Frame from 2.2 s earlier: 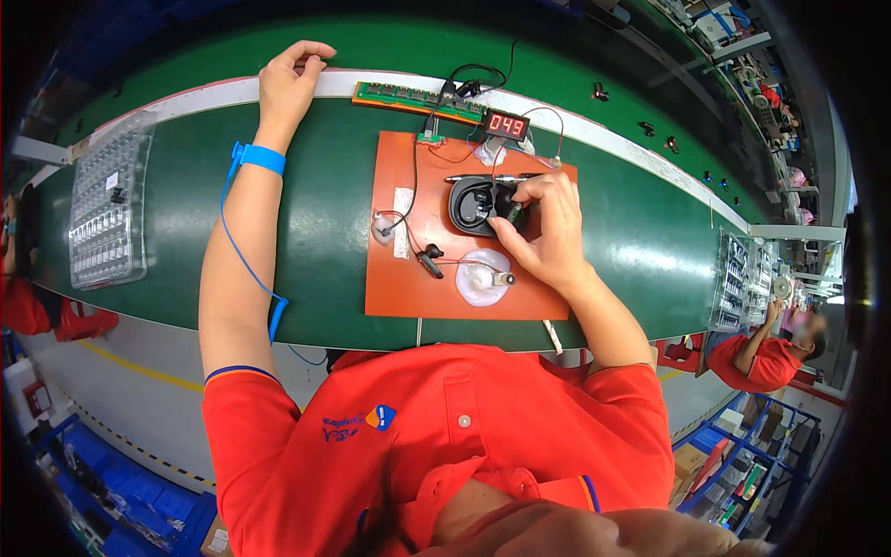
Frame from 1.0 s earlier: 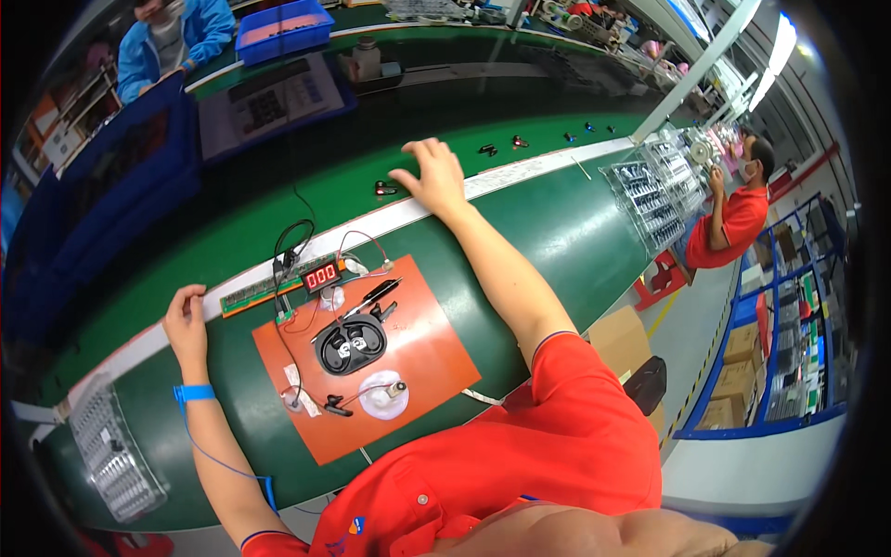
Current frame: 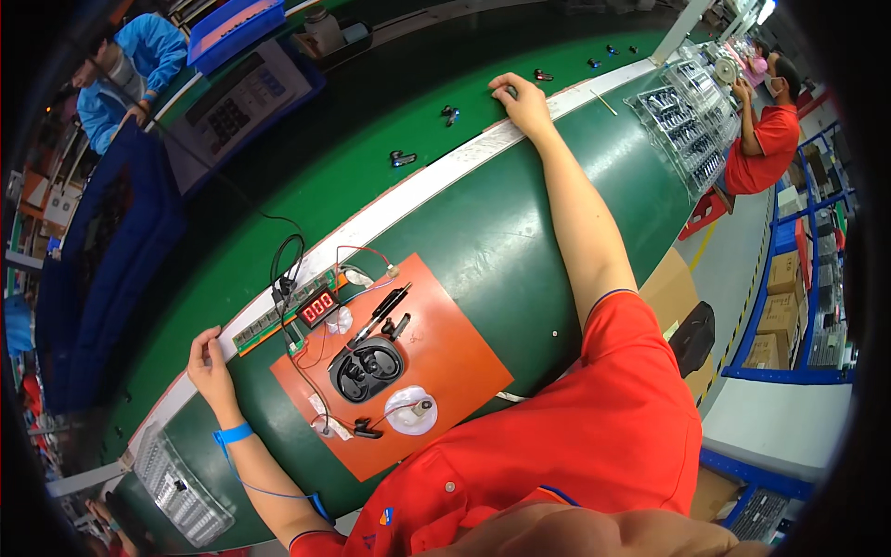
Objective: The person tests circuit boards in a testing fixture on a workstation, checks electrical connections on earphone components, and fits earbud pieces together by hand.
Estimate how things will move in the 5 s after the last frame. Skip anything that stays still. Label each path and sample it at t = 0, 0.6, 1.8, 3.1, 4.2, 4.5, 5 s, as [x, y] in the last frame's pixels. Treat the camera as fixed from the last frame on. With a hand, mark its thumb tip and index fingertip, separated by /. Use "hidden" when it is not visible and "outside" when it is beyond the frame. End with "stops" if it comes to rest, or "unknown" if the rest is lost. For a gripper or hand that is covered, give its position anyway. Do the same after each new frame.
black earbud: [501, 91] [512, 125] [525, 81] [572, 65] stops
black earbud: [366, 429] [366, 429] [366, 429] [356, 377] [368, 363] [376, 355] [380, 355]
left hand: [210, 336]/[215, 330] [210, 337]/[214, 331] [213, 334]/[215, 328] [333, 362]/[341, 348] [207, 320]/[207, 309] [208, 316]/[208, 305] [213, 313]/[212, 302]
right hand: [493, 92]/[493, 83] [523, 121]/[510, 110] [530, 76]/[530, 72] [432, 243]/[423, 242] [387, 369]/[358, 352] [391, 361]/[364, 344] [389, 355]/[376, 346]

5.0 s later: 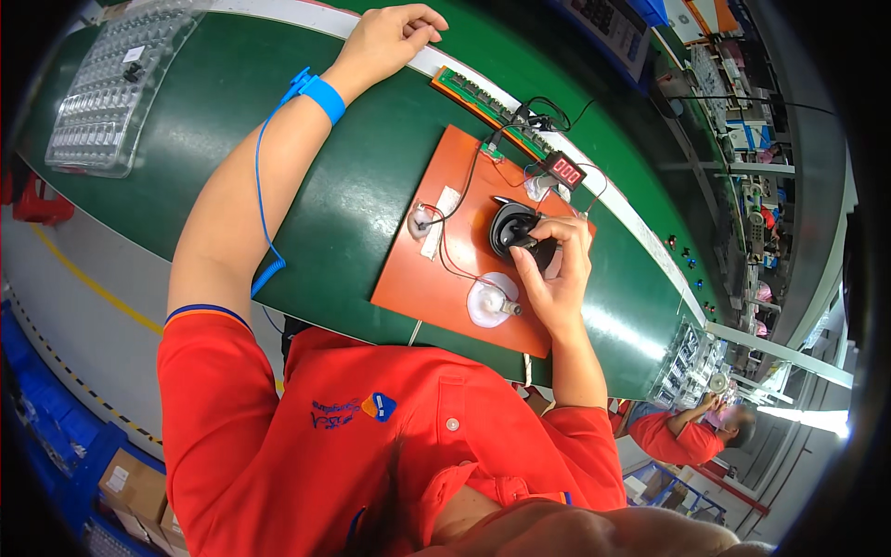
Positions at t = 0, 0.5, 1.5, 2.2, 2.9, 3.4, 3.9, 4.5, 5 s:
black earbud: [526, 241] [534, 230] [520, 220] [546, 208] [597, 213] [591, 198] [582, 197] [520, 200] [510, 175]
left hand: [428, 29]/[436, 26] [428, 30]/[436, 26] [550, 218]/[551, 236] [473, 37]/[486, 25] outside [334, 3]/outside [606, 196]/[606, 186] [605, 201]/[607, 218] [604, 184]/[578, 225]
right hand: [519, 247]/[539, 235] [533, 233]/[539, 222] [571, 242]/[582, 221] [581, 223]/[589, 209] [616, 210]/[612, 202] [614, 201]/[610, 194] [634, 211]/[628, 203] [596, 206]/[613, 186] [632, 192]/[599, 188]

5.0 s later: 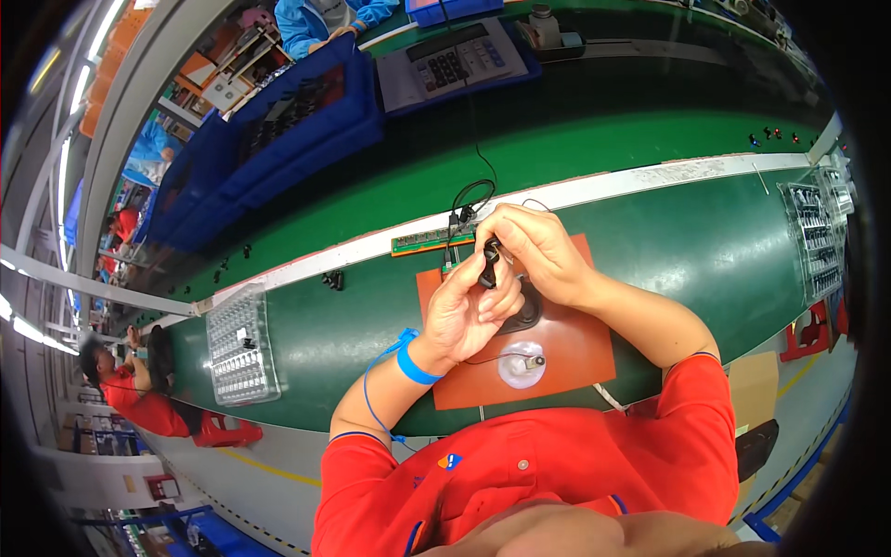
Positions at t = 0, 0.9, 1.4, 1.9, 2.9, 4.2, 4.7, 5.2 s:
black earbud: [490, 263] [490, 267] [490, 267] [474, 263] [469, 256] [458, 258] [391, 302] [391, 302]
black earbud: [246, 251] [246, 251] [246, 251] [246, 251] [246, 251] [246, 251] [246, 251] [350, 216]
left hand: [476, 247]/[489, 289] [509, 283]/[497, 276] [507, 278]/[489, 270] [481, 269]/[467, 260] [481, 266]/[465, 254] [460, 271]/[442, 263] [335, 238]/[327, 232] [349, 223]/[348, 210]
right hand: [499, 228]/[488, 246] [488, 232]/[482, 248] [494, 234]/[485, 249] [492, 242]/[483, 248] [488, 248]/[471, 238] [502, 236]/[489, 224] [530, 221]/[519, 216] [585, 256]/[576, 259]

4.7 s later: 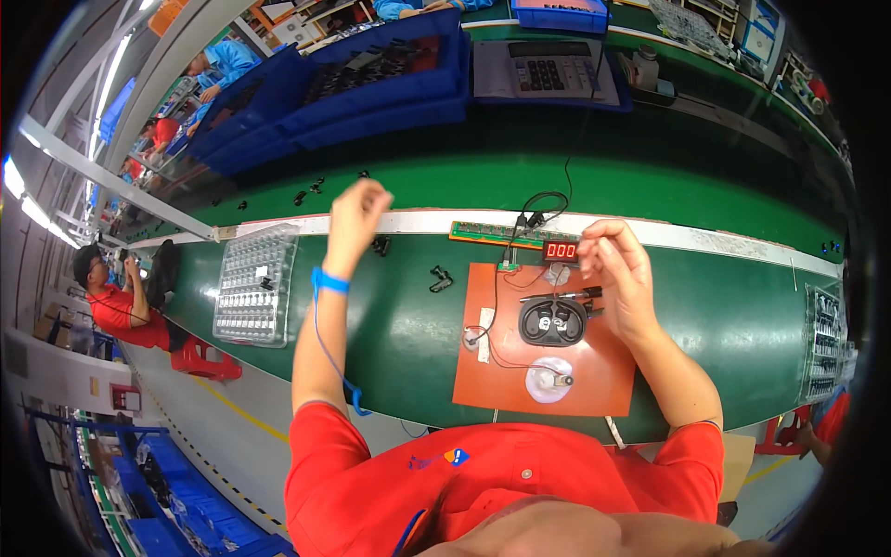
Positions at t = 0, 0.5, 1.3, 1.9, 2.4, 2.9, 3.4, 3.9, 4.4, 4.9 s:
black earbud: [365, 175] [412, 184] [567, 322] [563, 320] [566, 372] [563, 378] [657, 197] stops
black earbud: [317, 185] [317, 185] [373, 186] [393, 187] [419, 210] [528, 312] [535, 321] [579, 287] [529, 313] [478, 328]
left hand: [389, 202]/[383, 193] [407, 190]/[409, 178] [358, 181]/[350, 163] [394, 190]/[388, 181] [580, 301]/[569, 295] [560, 268]/[562, 274] [517, 276]/[530, 271] [521, 249]/[528, 243] [549, 302]/[534, 267] [551, 310]/[539, 281]
right hand: [602, 244]/[591, 236] [632, 291]/[623, 292] [579, 347]/[570, 310] [571, 332]/[572, 307] [585, 378]/[583, 367] [577, 383]/[572, 374] [652, 202]/[653, 191] [556, 286]/[557, 258] [567, 284]/[562, 266] [571, 289]/[561, 275]

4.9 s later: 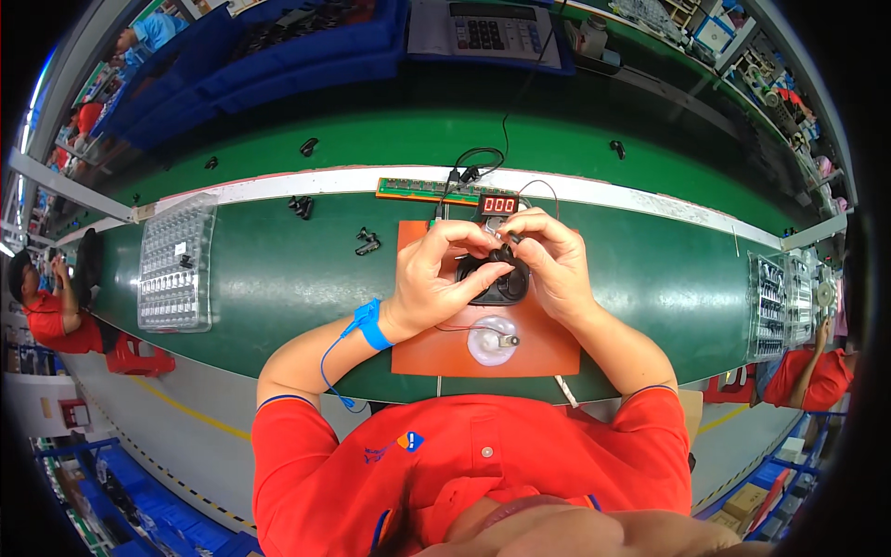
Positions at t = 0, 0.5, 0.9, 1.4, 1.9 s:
right hand: [516, 245]/[504, 230] [516, 253]/[505, 237] [510, 258]/[504, 238] [508, 261]/[504, 240] [516, 258]/[505, 236]

